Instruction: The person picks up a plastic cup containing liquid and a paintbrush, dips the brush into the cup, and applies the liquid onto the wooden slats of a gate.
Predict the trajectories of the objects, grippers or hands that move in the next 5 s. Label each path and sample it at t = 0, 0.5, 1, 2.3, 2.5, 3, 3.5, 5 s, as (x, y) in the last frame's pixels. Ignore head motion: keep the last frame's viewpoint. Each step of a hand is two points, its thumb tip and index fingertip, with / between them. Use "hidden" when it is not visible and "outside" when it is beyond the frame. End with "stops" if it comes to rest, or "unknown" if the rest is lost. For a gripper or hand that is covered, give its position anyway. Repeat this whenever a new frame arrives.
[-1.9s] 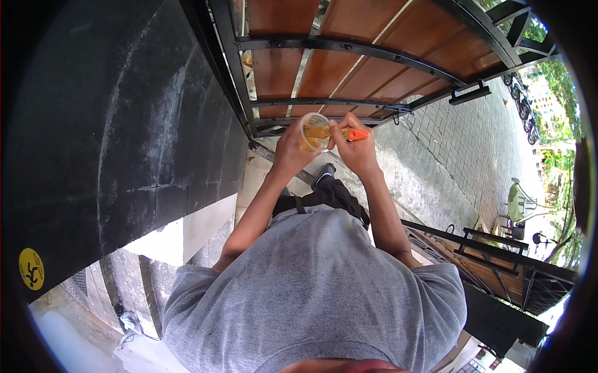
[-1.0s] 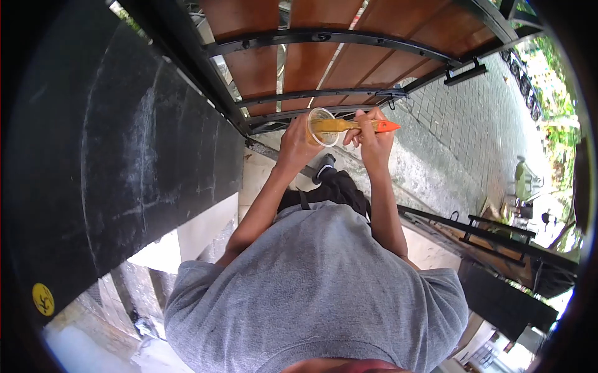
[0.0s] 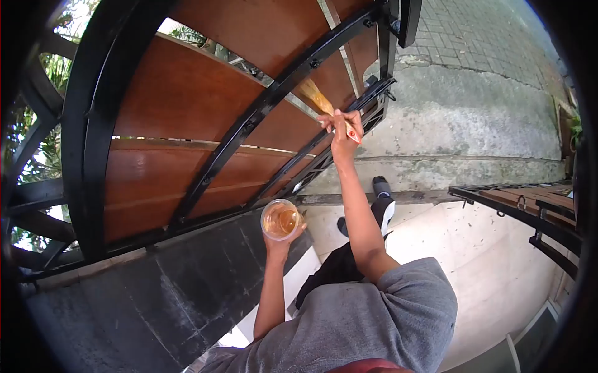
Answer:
clear plastic cup: (280, 220) (282, 222) (293, 227) (294, 233) (294, 232) (293, 233) (295, 229) (319, 210)
paintbrush with orange-tipped handle: (330, 110) (343, 105) (348, 98) (356, 133) (343, 132) (348, 120) (342, 116) (366, 110)
left hand: (305, 228)/(284, 207) (310, 230)/(288, 207) (317, 236)/(297, 214) (316, 240)/(297, 220) (317, 240)/(298, 219) (315, 240)/(297, 221) (318, 237)/(300, 217) (342, 220)/(325, 198)
right hand: (338, 111)/(342, 120) (353, 107)/(353, 117) (356, 97)/(355, 106) (359, 131)/(358, 137) (344, 129)/(345, 135) (350, 115)/(349, 122) (347, 111)/(347, 120) (372, 108)/(371, 115)

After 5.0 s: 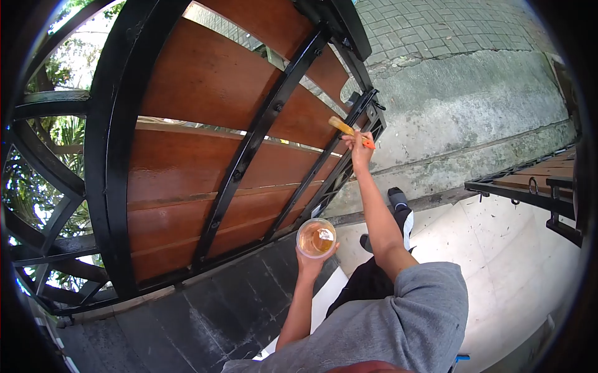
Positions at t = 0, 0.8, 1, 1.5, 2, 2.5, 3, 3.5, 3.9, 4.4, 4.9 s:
clear plastic cup: (316, 239) (304, 246) (297, 255) (285, 286) (300, 286) (322, 303) (397, 329) (371, 288) (360, 256) (365, 192) (367, 160)
paintbrush with orange-tipped handle: (351, 132) (347, 145) (327, 144) (377, 217) (378, 240) (415, 274) (481, 268) (458, 224) (429, 193) (407, 112) (386, 115)
left hand: (339, 245)/(320, 228) (326, 249)/(307, 236) (319, 258)/(297, 244) (301, 290)/(282, 277) (315, 296)/(296, 278) (346, 311)/(321, 294) (420, 332)/(394, 320) (394, 291)/(360, 283) (384, 263)/(348, 245) (388, 197)/(349, 180) (381, 166)/(359, 152)
right hand: (357, 130)/(358, 137) (354, 140)/(353, 147) (330, 138)/(332, 145) (377, 210)/(378, 216) (377, 239)/(378, 238) (416, 276)/(415, 273) (486, 266)/(483, 261) (462, 222)/(459, 219) (436, 188)/(432, 188) (408, 102)/(408, 107) (391, 101)/(391, 105)

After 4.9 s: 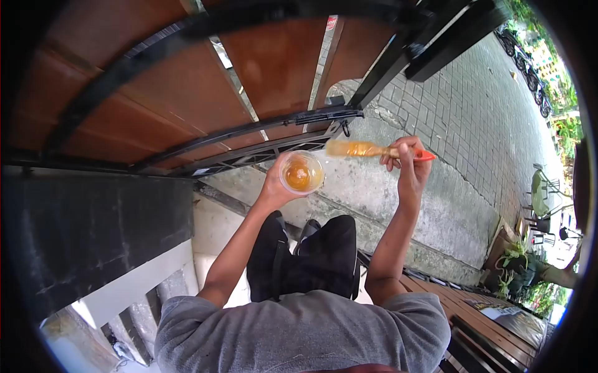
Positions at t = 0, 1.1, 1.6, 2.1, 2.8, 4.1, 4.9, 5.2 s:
clear plastic cup: (302, 173) (296, 163) (300, 170) (306, 175) (300, 177) (288, 189) (291, 182) (289, 179)
paintbrush with orange-tipped handle: (378, 151) (321, 166) (315, 175) (317, 178) (311, 181) (301, 195) (313, 187) (316, 184)
left hand: (312, 191)/(300, 156) (302, 172)/(295, 157) (305, 179)/(301, 162) (310, 186)/(309, 167) (305, 187)/(303, 169) (293, 197)/(288, 179) (295, 191)/(289, 173) (294, 188)/(287, 171)
right hand: (401, 144)/(395, 147) (335, 166)/(331, 166) (321, 171)/(321, 173) (324, 214)/(328, 200) (304, 249)/(303, 248) (294, 203)/(304, 188) (322, 182)/(320, 185) (329, 179)/(326, 183)

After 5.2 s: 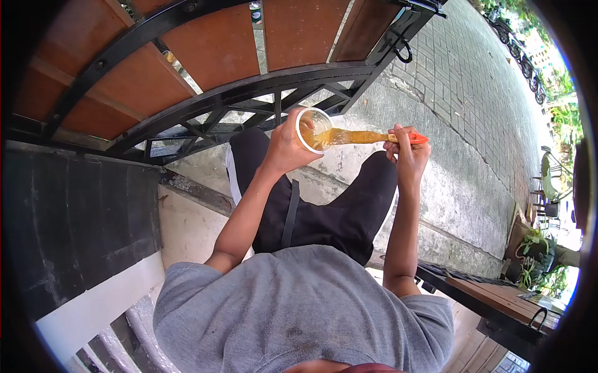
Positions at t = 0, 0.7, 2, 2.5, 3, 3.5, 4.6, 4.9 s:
clear plastic cup: (314, 131) (319, 121) (339, 66) (270, 144) stops
paintbrush with orange-tipped handle: (372, 137) (350, 150) hidden hidden hidden hidden hidden outside
left hand: (323, 150)/(310, 112) (330, 141)/(312, 103) (360, 98)/(340, 42) (285, 155)/(267, 130) (281, 156)/(262, 131) (282, 154)/(266, 129) stops
right hand: (399, 125)/(391, 134) (353, 162)/(352, 149) unknown

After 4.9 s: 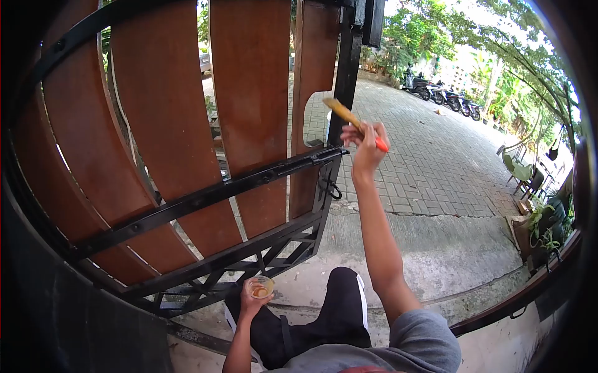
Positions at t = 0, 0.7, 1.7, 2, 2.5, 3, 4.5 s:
clear plastic cup: (261, 288) (260, 288) (265, 289) (261, 287) (251, 286) (250, 290) (244, 289)
paintbrush with orange-tipped handle: (356, 123) (361, 126) (338, 77) (356, 71) (355, 64) (344, 52) (334, 102)
left hand: (274, 296)/(257, 280) (272, 296)/(256, 281) (278, 296)/(262, 282) (275, 294)/(259, 280) (260, 288)/(249, 277) (259, 291)/(249, 280) (257, 294)/(242, 280)
right hand: (366, 121)/(360, 126) (371, 127)/(367, 132) (346, 78)/(344, 84) (366, 69)/(361, 73) (365, 60)/(361, 66) (354, 51)/(349, 55) (343, 101)/(340, 107)

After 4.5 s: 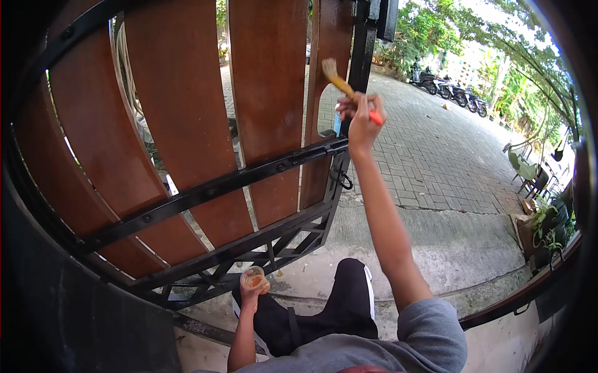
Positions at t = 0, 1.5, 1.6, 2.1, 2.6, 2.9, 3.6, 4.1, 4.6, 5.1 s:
clear plastic cup: (254, 280) (274, 279) (270, 279) (255, 288) (267, 281) (273, 276) (278, 273) stops
paintbrush with orange-tipped handle: (352, 94) (346, 130) (342, 123) (336, 143) (345, 154) (343, 147) (357, 133) (357, 131) (345, 135) (353, 124)
left hand: (267, 285)/(252, 271) (286, 287)/(275, 270) (283, 290)/(271, 272) (271, 296)/(255, 279) (281, 289)/(266, 272) (287, 285)/(272, 268) (293, 281)/(278, 266) (295, 280)/(280, 264) stops
right hand: (361, 93)/(358, 99) (357, 133)/(355, 139) (352, 124)/(352, 130) (342, 144)/(342, 149) (347, 158)/(349, 160) (346, 154)/(349, 147) (361, 137)/(360, 132) (357, 133)/(360, 131) (343, 136)/(346, 133) (350, 124)/(354, 124)

